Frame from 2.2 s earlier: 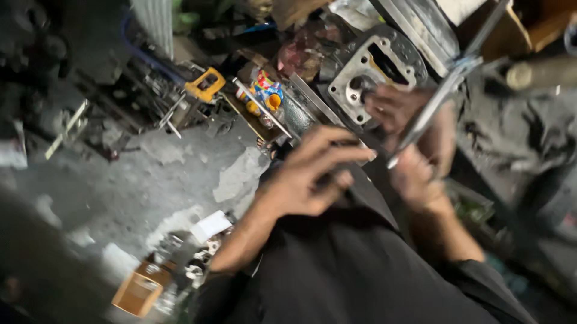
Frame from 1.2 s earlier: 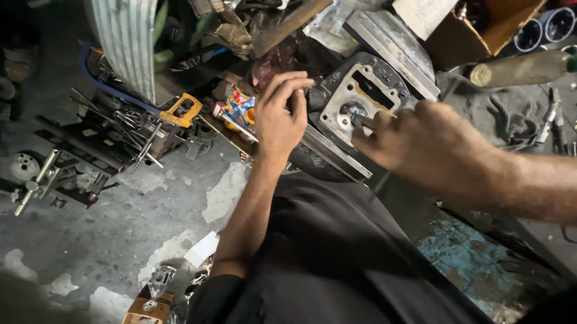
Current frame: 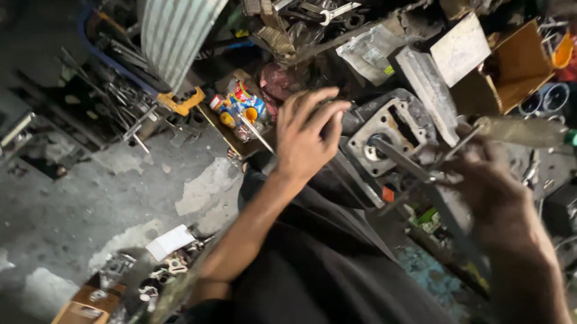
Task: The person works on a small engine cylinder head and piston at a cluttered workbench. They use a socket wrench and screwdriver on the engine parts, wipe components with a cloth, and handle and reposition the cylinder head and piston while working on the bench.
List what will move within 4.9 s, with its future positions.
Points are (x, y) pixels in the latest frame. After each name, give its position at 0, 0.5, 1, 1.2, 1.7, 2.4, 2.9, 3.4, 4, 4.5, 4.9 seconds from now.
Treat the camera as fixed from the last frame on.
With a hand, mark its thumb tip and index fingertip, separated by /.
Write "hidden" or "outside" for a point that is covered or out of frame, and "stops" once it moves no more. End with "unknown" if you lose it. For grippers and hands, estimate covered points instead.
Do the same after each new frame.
T-handle metal valve seat cutter wrench: (406, 162) (383, 166) (405, 160) (414, 164) (400, 160) (408, 189) (410, 164) (384, 168) (419, 169) (418, 167) (384, 171)
left hand: (342, 112)/(349, 105) (355, 211)/(347, 198) (458, 141)/(456, 73) (524, 140)/(540, 97) (396, 198)/(378, 197) (415, 182)/(430, 106) (488, 132)/(436, 127) (361, 228)/(356, 213) (516, 136)/(537, 85) (435, 180)/(393, 174) (376, 231)/(369, 203)
right hand: (471, 158)/(462, 128) (400, 188)/(374, 153) (397, 191)/(398, 172) (426, 148)/(404, 145) (452, 188)/(425, 156) (409, 187)/(411, 186) (486, 164)/(472, 142) (418, 180)/(388, 160) (419, 155)/(406, 151) (495, 170)/(514, 140) (424, 194)/(390, 161)

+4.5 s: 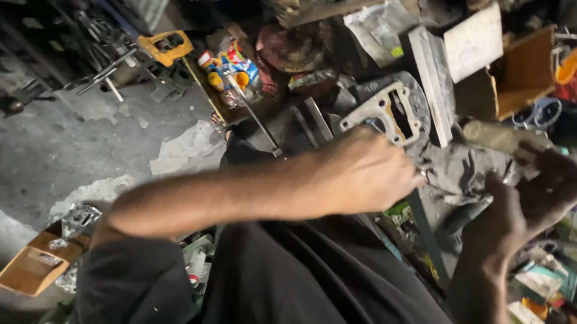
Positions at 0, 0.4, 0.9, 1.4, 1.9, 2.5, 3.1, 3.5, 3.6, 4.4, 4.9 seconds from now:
T-handle metal valve seat cutter wrench: (406, 160) (370, 159) (403, 162) (476, 236) (462, 221) (408, 186) (415, 202) (397, 184) (399, 181) (372, 145) (399, 168)
left hand: (420, 176)/(379, 164) (351, 219)/(349, 190) (501, 131)/(527, 80) (526, 126)/(532, 101) (331, 86)/(335, 81) (310, 95)/(308, 82) (301, 102)/(296, 85) (315, 103)/(315, 94) (316, 115)/(318, 112) (350, 215)/(354, 191) (497, 153)/(495, 121)
right hand: (483, 175)/(510, 147) (405, 189)/(378, 150) (409, 149)/(401, 151) (469, 236)/(463, 227) (454, 216)/(467, 219) (426, 174)/(431, 177) (434, 187)/(441, 192) (401, 199)/(402, 187) (400, 199)/(397, 177) (395, 184)/(372, 152) (398, 147)/(384, 142)

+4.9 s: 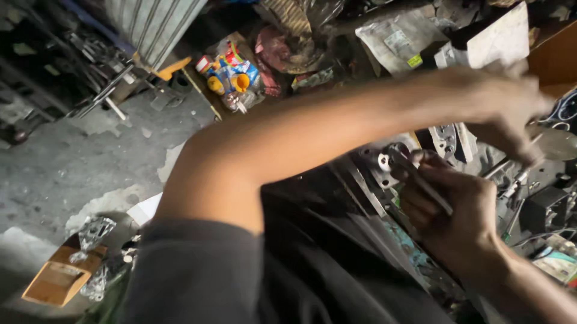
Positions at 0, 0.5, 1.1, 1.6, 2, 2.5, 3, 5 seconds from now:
T-handle metal valve seat cutter wrench: (422, 183) (412, 175) (408, 193) (421, 175) (396, 180) (407, 168) (442, 203) hidden
left hand: (527, 163)/(521, 124) (423, 210)/(374, 202) (397, 224)/(407, 160) (561, 169)/(529, 141) (367, 235)/(325, 229) (466, 146)/(483, 69) (557, 170)/(557, 147) (345, 145)/(346, 131)
right hand: (424, 168)/(408, 162) (458, 215)/(482, 191) (415, 209)/(410, 197) (477, 198)/(439, 173) (419, 206)/(396, 169) (413, 188)/(402, 180) (504, 244)/(480, 221) (440, 174)/(445, 176)

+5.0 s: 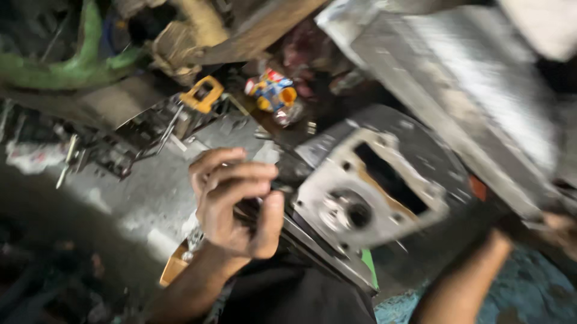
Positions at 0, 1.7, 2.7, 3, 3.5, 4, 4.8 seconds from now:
grey cloth rag: outside outside outside (493, 319) outside (403, 173) outside
right hand: outside outside outside outside/(505, 307) outside (387, 261)/(360, 207) outside

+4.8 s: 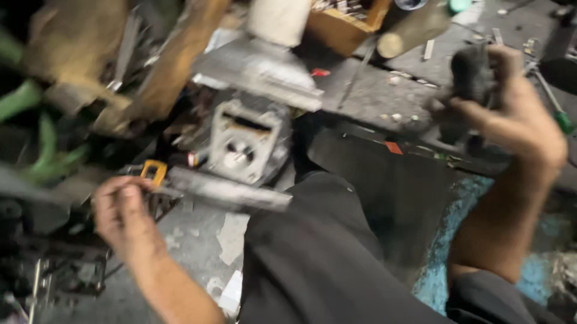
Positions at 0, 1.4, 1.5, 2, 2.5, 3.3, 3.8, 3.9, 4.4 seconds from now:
grey cloth rag: (471, 86) (418, 89) stops
small engine valve: hidden hidden hidden (250, 132) (246, 148) (248, 148) (245, 151) stops
left hand: (131, 185)/(129, 181) (178, 129)/(193, 123) (183, 127)/(195, 123) (201, 128)/(219, 122) (208, 126)/(231, 123) (206, 130)/(231, 127) (197, 122)/(221, 117) (194, 122)/(218, 116) (191, 125)/(216, 120)
right hand: (457, 109)/(482, 57) (441, 86)/(464, 51) (413, 98)/(433, 55) (248, 135)/(258, 135) (250, 152)/(254, 158) (245, 173)/(239, 151) (236, 156)/(231, 140) (237, 150)/(230, 142) (269, 132)/(264, 135)

